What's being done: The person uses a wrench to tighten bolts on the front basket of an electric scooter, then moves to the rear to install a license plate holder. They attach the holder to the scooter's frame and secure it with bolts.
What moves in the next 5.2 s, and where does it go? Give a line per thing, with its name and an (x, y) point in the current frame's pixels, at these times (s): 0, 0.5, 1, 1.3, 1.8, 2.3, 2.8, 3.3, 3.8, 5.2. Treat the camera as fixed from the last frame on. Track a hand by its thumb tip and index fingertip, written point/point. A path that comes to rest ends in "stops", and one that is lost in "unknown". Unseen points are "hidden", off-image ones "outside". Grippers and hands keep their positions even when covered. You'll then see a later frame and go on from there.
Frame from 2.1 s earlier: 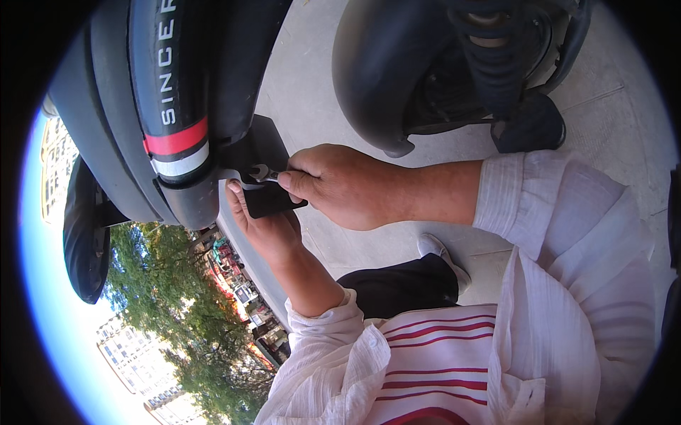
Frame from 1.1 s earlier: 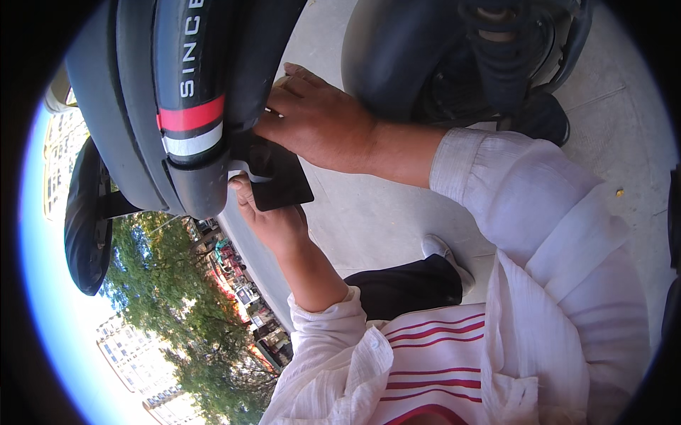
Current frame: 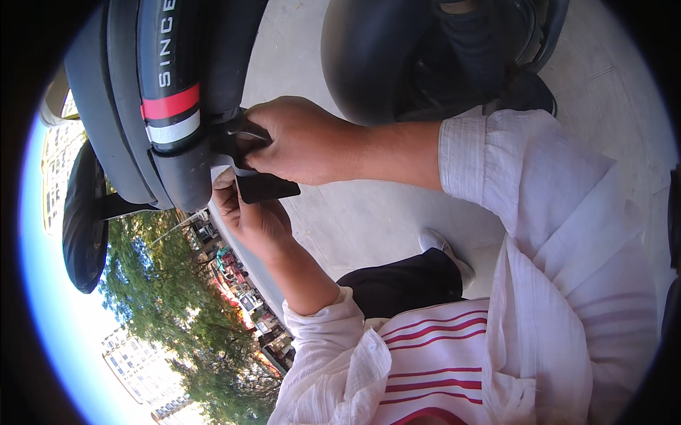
small open-end wrench: (253, 137) (251, 133) (253, 127) (252, 126) (261, 127) (270, 131) (271, 129) (284, 124) (296, 118) (303, 147)
left hand: (238, 185)/(232, 171) (230, 182)/(230, 169) (231, 186)/(229, 171) (233, 183)/(234, 170) (237, 180)/(232, 166) (243, 179)/(236, 160) (245, 176)/(240, 158) (238, 168)/(258, 153) (236, 166)/(263, 154) (247, 183)/(264, 187)
right hand: (249, 158)/(259, 145) (247, 157)/(259, 148) (253, 162)/(264, 148) (249, 159)/(263, 146) (258, 161)/(272, 150) (258, 159)/(273, 149) (261, 156)/(261, 145) (269, 154)/(262, 132) (277, 154)/(280, 144) (284, 186)/(282, 175)

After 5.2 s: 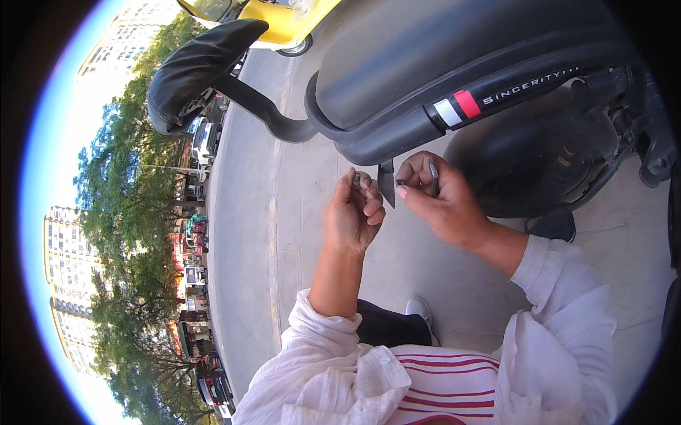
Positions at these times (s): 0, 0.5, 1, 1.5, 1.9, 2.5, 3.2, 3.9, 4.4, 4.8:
small open-end wrench: (434, 177) (395, 221) (412, 167) (405, 162) (402, 160) (405, 157) (395, 132) (392, 130) (388, 119) (381, 119)
small metal bolt: (356, 178) (359, 196) (361, 213) hidden hidden hidden hidden hidden hidden hidden
left hand: (346, 172)/(363, 185) (348, 203)/(371, 211) (350, 201)/(367, 204) (178, 137)/(149, 120) (188, 100)/(190, 79) (187, 99)/(187, 88) (343, 116)/(360, 114) (364, 133)/(361, 112) (356, 123)/(359, 110) (358, 123)/(357, 109)
right hand: (402, 193)/(406, 185) (384, 227)/(385, 219) (403, 180)/(413, 187) (397, 176)/(403, 178) (396, 178)/(404, 180) (399, 168)/(404, 176) (402, 154)/(396, 158) (391, 146)/(384, 151) (388, 161)/(382, 155) (398, 159)/(391, 127)

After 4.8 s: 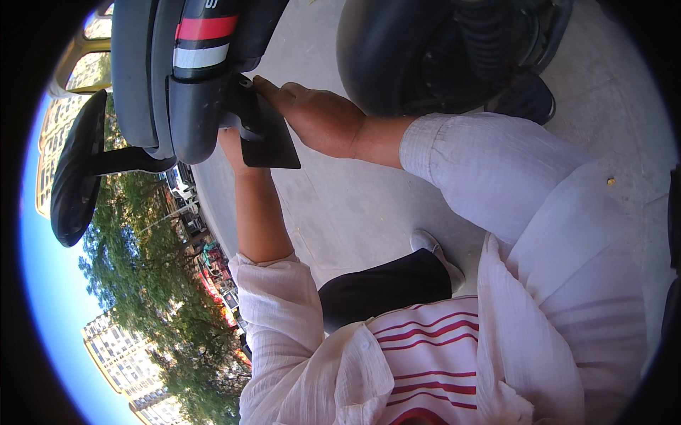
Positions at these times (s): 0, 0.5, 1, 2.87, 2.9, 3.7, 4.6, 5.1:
black rectangular license plate: (270, 136) (270, 136) (270, 136) (270, 136) (270, 136) (255, 151) (265, 141) (266, 142)
left hand: (245, 99)/(239, 86) (240, 96)/(242, 82) (225, 99)/(237, 82) (277, 91)/(267, 78) (276, 89)/(267, 77) (262, 75)/(278, 75) (268, 64)/(285, 59) (265, 63)/(285, 62)
right hand: (291, 112)/(265, 85) (277, 95)/(289, 97) (264, 100)/(278, 107) (238, 82)/(244, 67) (238, 85)/(244, 69) (264, 71)/(271, 58) (259, 54)/(266, 55) (255, 56)/(263, 54)

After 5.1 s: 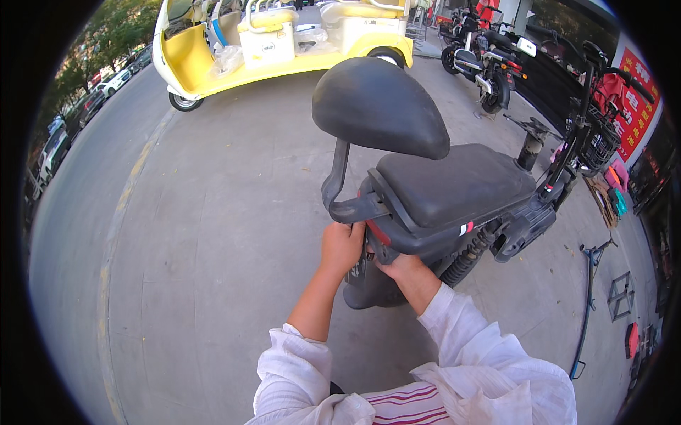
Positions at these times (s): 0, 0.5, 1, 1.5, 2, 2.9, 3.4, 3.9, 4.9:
black rectangular license plate: (358, 263) (359, 258) (359, 262) (358, 263) (362, 266) (368, 261) (366, 262) (368, 262) (371, 258)
right hand: (382, 215)/(378, 215) (386, 213)/(381, 214) (385, 209)/(373, 210) (383, 208)/(370, 208) (387, 207)/(377, 206) (391, 206)/(383, 201) (393, 207)/(385, 201) (392, 211)/(380, 207) (377, 279)/(385, 275)

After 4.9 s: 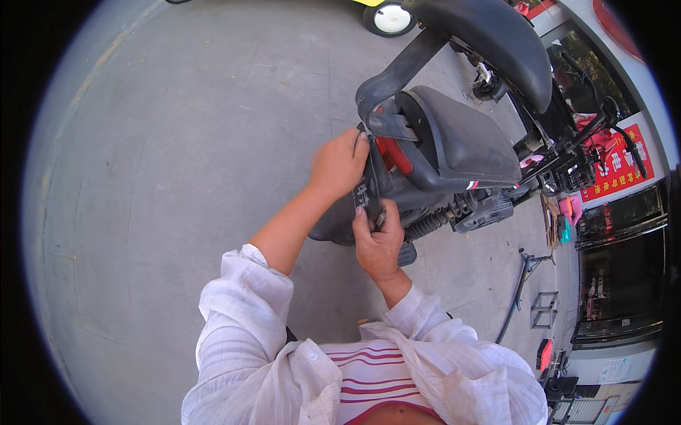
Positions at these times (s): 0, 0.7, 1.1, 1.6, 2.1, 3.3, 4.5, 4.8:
small open-end wrench: (380, 219) (379, 218) (376, 221) (364, 260) (382, 224) (370, 221) (373, 223) (369, 227)
black rectangular license plate: (365, 185) (366, 185) (363, 181) (319, 245) (348, 255) (356, 239) (355, 231) (354, 241)
small metal bolt: hidden hidden hidden (302, 214) (343, 236) (349, 233) stops
left hand: (364, 134)/(357, 146) (360, 135)/(354, 145) (350, 125)/(348, 154) (311, 216)/(316, 223) (346, 237)/(347, 239) (353, 236)/(350, 230) (352, 238)/(353, 223) (348, 239)/(350, 226)
right hand: (359, 211)/(368, 209) (366, 209)/(372, 204) (362, 217)/(370, 201) (349, 274)/(345, 263) (369, 234)/(362, 233) (358, 234)/(362, 229) stops

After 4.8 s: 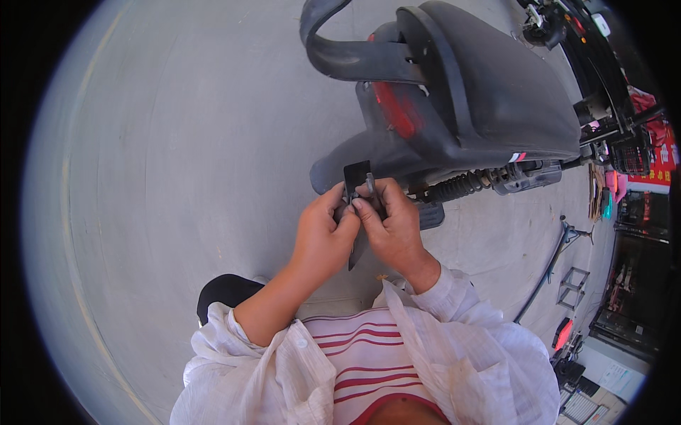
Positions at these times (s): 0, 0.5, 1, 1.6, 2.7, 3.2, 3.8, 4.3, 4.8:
small open-end wrench: (375, 194) (350, 198) (353, 199) (352, 200) (361, 201) (358, 200) (357, 204) (358, 207) (389, 227)
black rectangular license plate: (356, 210) (351, 234) (351, 235) (349, 230) (346, 234) (352, 219) (352, 217) (356, 216) (339, 226)
small metal bolt: (349, 198) (338, 205) (340, 206) (342, 208) hidden hidden hidden hidden (321, 185)
left hand: (348, 209)/(353, 191) (337, 209)/(347, 210) (337, 209)/(348, 208) (337, 209)/(347, 206) (344, 209)/(350, 208) (342, 209)/(348, 206) (339, 210)/(346, 207) (341, 211)/(348, 210) (319, 187)/(338, 187)
right hand: (358, 204)/(364, 195) (355, 210)/(357, 194) (354, 210)/(361, 198) (353, 211)/(362, 201) (354, 210)/(364, 213) (354, 212)/(365, 216) (354, 215)/(361, 216) (352, 216)/(360, 222) (374, 233)/(386, 230)

